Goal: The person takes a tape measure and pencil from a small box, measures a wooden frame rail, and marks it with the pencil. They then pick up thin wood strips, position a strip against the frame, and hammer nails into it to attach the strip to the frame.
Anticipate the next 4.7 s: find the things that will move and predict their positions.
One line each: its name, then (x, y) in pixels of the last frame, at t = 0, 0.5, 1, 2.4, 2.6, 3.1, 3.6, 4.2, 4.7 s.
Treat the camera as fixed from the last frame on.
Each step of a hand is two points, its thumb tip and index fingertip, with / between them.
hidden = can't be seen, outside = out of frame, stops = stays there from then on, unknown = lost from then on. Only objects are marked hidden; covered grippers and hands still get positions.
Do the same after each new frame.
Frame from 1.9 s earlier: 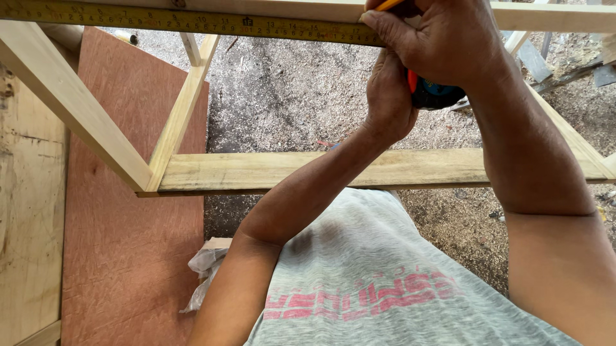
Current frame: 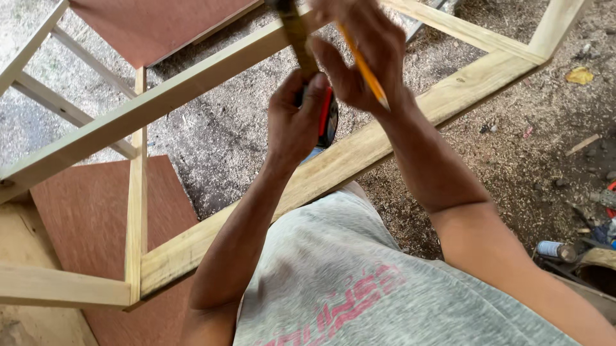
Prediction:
tape measure: (321, 115) (295, 70) (288, 103) (382, 22) (369, 23) (377, 30) (376, 34) (379, 28) (379, 30)
orange pencil: (363, 65) hidden hidden outside outside (453, 46) (465, 41) (460, 41) (457, 42)
left hand: (318, 76)/(326, 82) (304, 50)/(303, 65) (291, 66)/(283, 62) (401, 14)/(370, 2) (391, 15)/(359, 4) (393, 22)/(362, 3) (389, 22)/(353, 9) (365, 24)/(351, 24) (364, 26)/(351, 22)

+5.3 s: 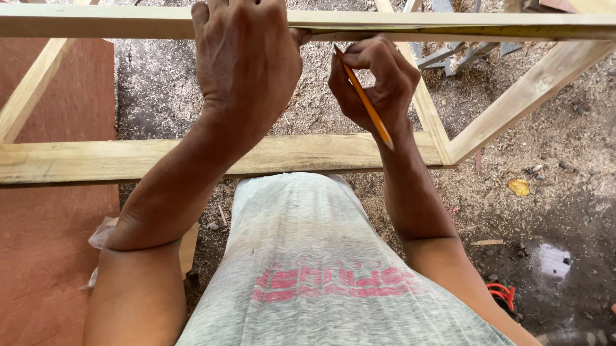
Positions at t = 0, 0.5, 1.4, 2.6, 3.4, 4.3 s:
tape measure: (294, 32) (297, 137) (283, 166) (290, 170) (290, 168) (297, 160)
orange pencil: (364, 96) (366, 168) (351, 188) (326, 187) (326, 186) (329, 182)
left hand: (282, 22)/(267, 7) (311, 141)/(289, 134) (293, 173)/(275, 164) (284, 165)/(277, 161) (282, 166)/(275, 163) (304, 166)/(285, 158)
right hand: (337, 58)/(349, 68) (347, 144)/(355, 147) (333, 176)/(340, 177) (310, 179)/(317, 177) stops

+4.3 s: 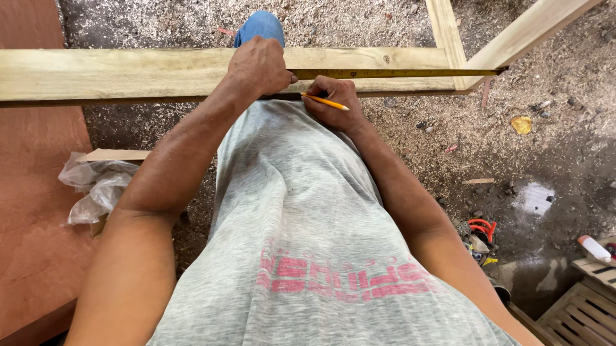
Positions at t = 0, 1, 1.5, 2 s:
tape measure: (286, 75) (298, 67) (292, 67) (267, 41)
wooden frame with plywood end panel: (212, 72) (212, 72) (213, 74) (205, 62)
left hand: (295, 82)/(271, 72) (316, 70)/(294, 64) (309, 75)/(285, 68) (298, 46)/(269, 51)
right hand: (304, 99)/(312, 97) (308, 97)/(315, 97) (332, 97)/(323, 76) (334, 82)/(327, 71)

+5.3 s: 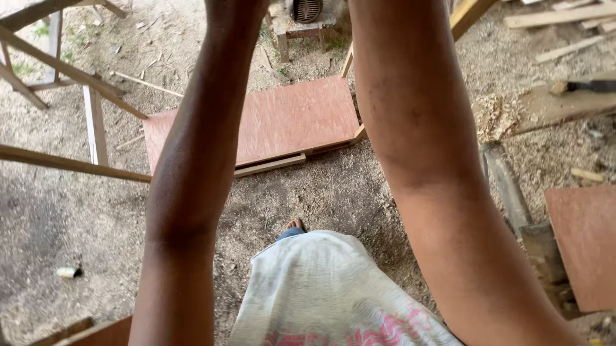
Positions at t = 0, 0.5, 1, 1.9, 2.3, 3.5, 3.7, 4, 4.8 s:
tape measure: hidden hidden (357, 31) (460, 91) (449, 45) outside outside outside outside
orange pencil: hidden hidden (391, 19) (480, 88) (468, 41) outside outside outside outside
wooden frame with plywood end panel: (245, 106) (265, 108) (273, 109) stops

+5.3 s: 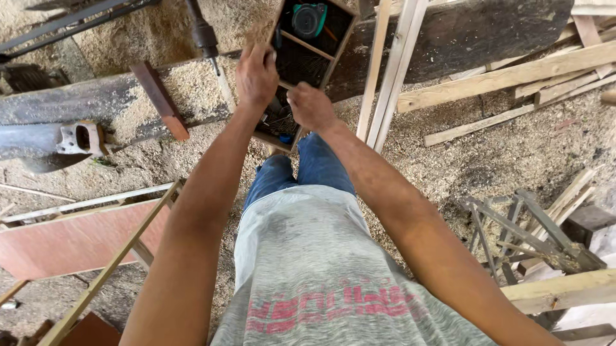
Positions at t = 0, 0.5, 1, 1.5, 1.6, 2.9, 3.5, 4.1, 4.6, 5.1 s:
small nails: hidden hidden hidden (286, 98) (290, 100) (298, 146) (330, 151) (499, 166) (563, 125) outside
left hand: (278, 45)/(273, 42) (264, 116)/(261, 113) (266, 99)/(267, 101) (267, 100)/(266, 101) (269, 101)/(269, 103) (263, 104)/(261, 102) (321, 146)/(324, 135) (500, 165)/(499, 160) (557, 117)/(563, 116) outside
right hand: (286, 90)/(283, 86) (270, 96)/(272, 94) (275, 101)/(278, 97) (287, 104)/(289, 95) (288, 106)/(288, 94) (292, 139)/(290, 133) (332, 140)/(329, 140) (510, 157)/(504, 153) (583, 121)/(575, 116) outside

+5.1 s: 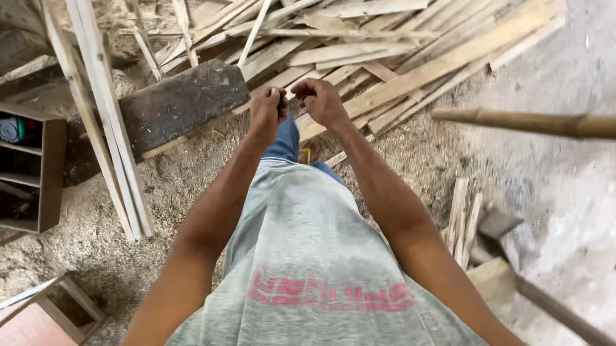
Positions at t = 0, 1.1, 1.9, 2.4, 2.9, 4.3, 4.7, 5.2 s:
small nails: (287, 96) outside hidden hidden hidden hidden hidden hidden
bundle of short wood strips: hidden hidden hidden outside outside outside outside (264, 63)
left hand: (277, 84)/(285, 89) outside outside outside outside outside outside (247, 41)/(261, 56)
right hand: (301, 92)/(286, 85) outside outside outside outside outside outside (281, 56)/(275, 62)

